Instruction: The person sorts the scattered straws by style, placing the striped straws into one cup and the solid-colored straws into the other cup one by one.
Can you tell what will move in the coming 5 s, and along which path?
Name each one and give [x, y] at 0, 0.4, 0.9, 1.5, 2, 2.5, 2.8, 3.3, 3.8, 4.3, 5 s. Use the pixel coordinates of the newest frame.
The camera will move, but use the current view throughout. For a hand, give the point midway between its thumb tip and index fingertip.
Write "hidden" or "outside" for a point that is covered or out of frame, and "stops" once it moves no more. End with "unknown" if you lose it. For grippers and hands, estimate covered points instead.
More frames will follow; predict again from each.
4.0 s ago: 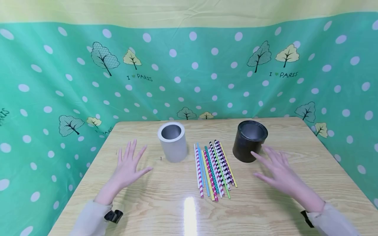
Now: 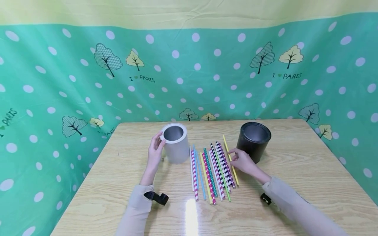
solid yellow straw: [231, 160] [225, 154] [216, 146] [206, 137] [199, 129] [197, 119] [196, 117] [189, 120] [182, 133] stops
right hand: [228, 159] [224, 153] [214, 145] [205, 137] [197, 132] [192, 124] [190, 121] [183, 124] [184, 126] [197, 136] [207, 147]

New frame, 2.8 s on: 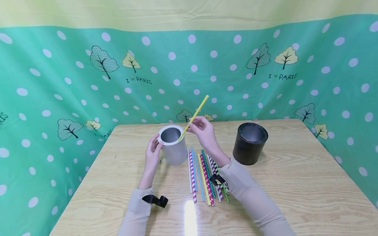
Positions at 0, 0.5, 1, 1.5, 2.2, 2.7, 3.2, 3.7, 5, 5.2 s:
solid yellow straw: [193, 119] [186, 122] [179, 135] stops
solid green straw: [223, 184] [223, 184] [223, 184] [223, 184] [223, 184] [223, 184] [223, 184] [223, 184] [218, 177] [218, 177]
black and white striped straw: [221, 171] [221, 171] [221, 171] [221, 171] [221, 171] [221, 171] [221, 171] [221, 171] [231, 172] [232, 172]
black and white striped straw: [223, 165] [223, 165] [223, 165] [223, 165] [223, 165] [223, 165] [223, 165] [223, 165] [232, 162] [233, 162]
purple patterned straw: [225, 167] [225, 167] [225, 167] [225, 167] [225, 167] [225, 167] [225, 167] [225, 167] [234, 164] [235, 164]
right hand: [187, 122] [181, 125] [181, 127] [194, 137] [204, 149] [209, 155] [212, 157] [214, 159] [214, 166] [214, 167]

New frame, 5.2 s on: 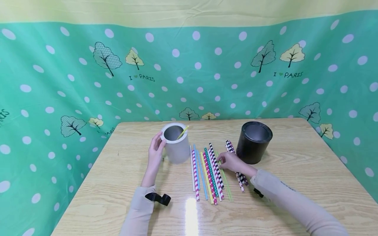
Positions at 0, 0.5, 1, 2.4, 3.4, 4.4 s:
solid green straw: [224, 176] [226, 176] [226, 176] [218, 161] [210, 145] [205, 128]
purple patterned straw: [239, 163] [236, 155] stops
right hand: [216, 165] [217, 167] [217, 166] [215, 147] [210, 136] [208, 121]

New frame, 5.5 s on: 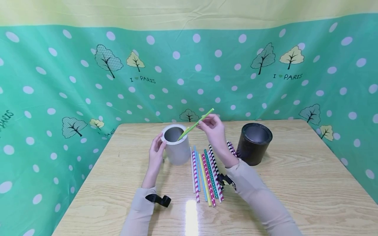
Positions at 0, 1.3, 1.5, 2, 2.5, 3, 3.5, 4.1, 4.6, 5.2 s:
solid green straw: [196, 125] [180, 130] stops
pink and white striped straw: [216, 176] [216, 176] [216, 176] [216, 176] [216, 176] [216, 176] [216, 176] [220, 176] [222, 177] [228, 176]
black and white striped straw: [216, 167] [216, 167] [216, 167] [216, 167] [216, 167] [216, 167] [216, 167] [227, 165] [232, 164] [232, 164]
right hand: [199, 120] [197, 133] [198, 138] [200, 149] [203, 154] [205, 158] [207, 161] [209, 165] [208, 168] [208, 170]

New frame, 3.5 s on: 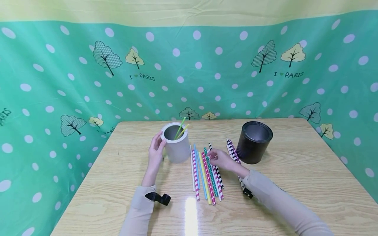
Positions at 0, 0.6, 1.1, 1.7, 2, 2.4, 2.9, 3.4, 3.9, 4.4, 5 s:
solid white straw: [214, 176] [214, 176] [213, 176] [216, 175] [216, 176] [216, 175] [217, 175] [216, 172] [213, 165] [209, 156] [202, 140]
pink and white striped straw: [216, 174] [220, 175] [222, 175] [228, 175] [230, 175] stops
black and white striped straw: [217, 167] [227, 164] [232, 162] stops
right hand: [207, 160] [209, 164] [208, 167] [208, 168] [208, 168] [209, 168] [208, 168] [209, 163] [208, 155] [207, 147] [202, 133]

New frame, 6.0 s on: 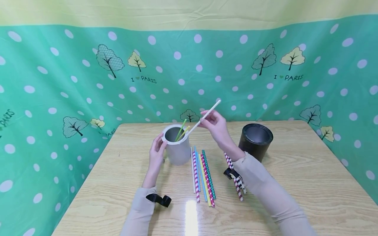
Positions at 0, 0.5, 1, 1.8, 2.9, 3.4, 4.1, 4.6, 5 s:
solid white straw: [201, 121] [196, 121] [185, 132] stops
solid yellow straw: [205, 180] [205, 180] [205, 180] [205, 180] [205, 180] [205, 180] [209, 180] [212, 181] [215, 181]
pink polka-dot straw: [208, 180] [208, 180] [208, 180] [208, 180] [208, 180] [208, 180] [214, 180] [223, 179] [227, 179]
teal polka-dot straw: [210, 174] [210, 174] [210, 174] [210, 174] [210, 174] [210, 174] [217, 174] [225, 172] [229, 172]
right hand: [199, 117] [194, 117] [193, 119] [200, 136] [197, 160] [197, 166] [198, 170] [197, 174] [198, 174]

